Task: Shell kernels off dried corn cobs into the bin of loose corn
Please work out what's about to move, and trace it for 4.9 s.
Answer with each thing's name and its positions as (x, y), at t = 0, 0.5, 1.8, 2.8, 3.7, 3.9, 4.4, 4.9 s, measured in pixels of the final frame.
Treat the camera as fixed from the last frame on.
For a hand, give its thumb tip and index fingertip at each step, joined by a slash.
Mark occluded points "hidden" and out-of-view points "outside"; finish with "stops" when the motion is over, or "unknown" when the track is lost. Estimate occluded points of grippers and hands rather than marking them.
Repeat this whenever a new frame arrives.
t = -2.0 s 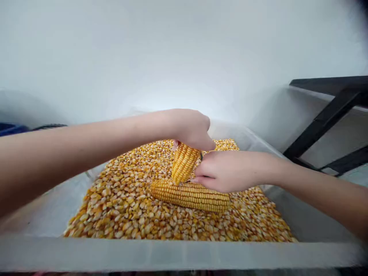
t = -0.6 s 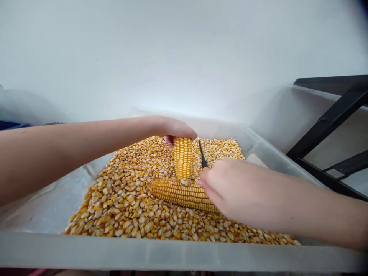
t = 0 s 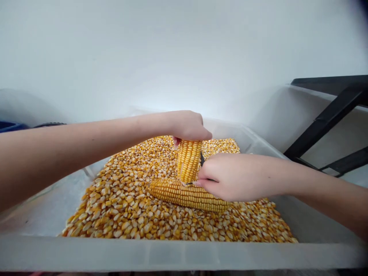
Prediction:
yellow dried corn cob: (189, 157) (187, 155) (187, 155) (193, 164) (186, 155) (186, 156) (191, 163) (183, 153)
left hand: (208, 140)/(195, 142) (203, 139)/(192, 143) (202, 139)/(191, 144) (222, 144)/(208, 137) (202, 139)/(192, 143) (203, 139)/(190, 143) (221, 145)/(206, 139) (197, 141)/(189, 148)
right hand: (205, 183)/(220, 197) (209, 181)/(224, 195) (209, 182)/(224, 197) (204, 186)/(219, 193) (204, 183)/(222, 192) (202, 181)/(219, 190) (202, 185)/(219, 190) (202, 179)/(220, 187)

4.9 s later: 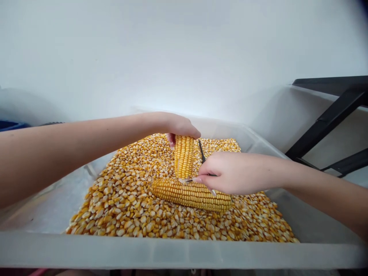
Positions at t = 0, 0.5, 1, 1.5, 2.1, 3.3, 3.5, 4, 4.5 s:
yellow dried corn cob: (184, 153) (185, 154) (190, 156) (186, 155) (183, 153) (187, 155) (190, 160) (186, 155) (186, 161)
small green-handled metal tool: (189, 180) (190, 180) (191, 182) (190, 180) (190, 176) (190, 177) (190, 183) (190, 177) (205, 182)
left hand: (199, 141)/(190, 148) (200, 141)/(192, 146) (210, 138)/(196, 141) (203, 140)/(194, 144) (197, 139)/(188, 144) (206, 138)/(192, 142) (218, 143)/(202, 138) (204, 136)/(191, 140) (203, 145)/(190, 146)
right hand: (203, 179)/(221, 187) (204, 180)/(220, 187) (202, 182)/(213, 193) (201, 179)/(221, 187) (203, 178)/(217, 191) (203, 178)/(219, 184) (202, 182)/(213, 192) (203, 176)/(220, 184) (199, 179)/(209, 189)

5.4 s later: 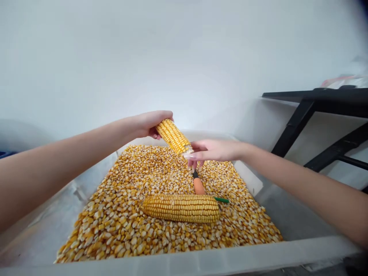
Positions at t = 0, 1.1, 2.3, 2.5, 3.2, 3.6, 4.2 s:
yellow dried corn cob: (171, 135) (170, 141) (178, 157) (179, 158) (179, 152) stops
left hand: (175, 123)/(172, 129) (164, 130)/(165, 134) (185, 172)/(181, 168) (184, 173)/(181, 168) (188, 167)/(186, 168) (188, 167)/(185, 163) (190, 169)/(190, 165)
right hand: (190, 160)/(184, 162) (189, 140)/(188, 152) (190, 142)/(189, 152) (190, 145)/(186, 151) (191, 139)/(183, 139) (190, 140)/(186, 142) (192, 136)/(187, 141)

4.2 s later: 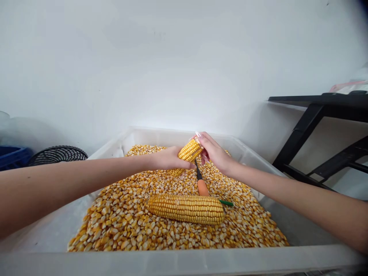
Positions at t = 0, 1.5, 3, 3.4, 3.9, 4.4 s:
yellow dried corn cob: (187, 153) (187, 151) (188, 159) (187, 161) (186, 158) (185, 155)
left hand: (195, 169)/(195, 165) (191, 164)/(190, 159) (190, 170)/(185, 156) (188, 171)/(185, 159) (188, 168)/(186, 156) (187, 167)/(188, 157)
right hand: (198, 137)/(192, 142) (195, 140)/(189, 146) (196, 145)/(190, 152) (195, 147)/(191, 155) stops

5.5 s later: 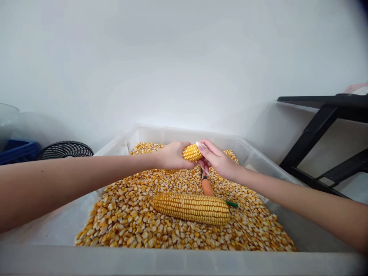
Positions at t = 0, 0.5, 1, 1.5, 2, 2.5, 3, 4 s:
left hand: (193, 165)/(195, 158) (197, 160)/(189, 149) (201, 163)/(190, 150) (200, 165)/(190, 152) (196, 161)/(188, 149) (198, 160)/(187, 149) (197, 163)/(189, 151) (198, 157)/(190, 147)
right hand: (199, 147)/(195, 152) (199, 143)/(196, 147) (201, 144)/(199, 151) (202, 145)/(199, 152) (203, 142)/(203, 155) (203, 142)/(203, 153) (202, 143)/(202, 156) (203, 139)/(202, 148)

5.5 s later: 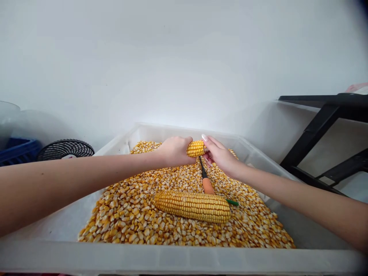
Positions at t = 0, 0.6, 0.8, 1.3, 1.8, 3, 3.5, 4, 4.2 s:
right hand: (203, 138)/(202, 148) (203, 146)/(201, 153) (203, 147)/(201, 154) (203, 142)/(199, 147) (209, 139)/(202, 150) (205, 141)/(201, 146) stops

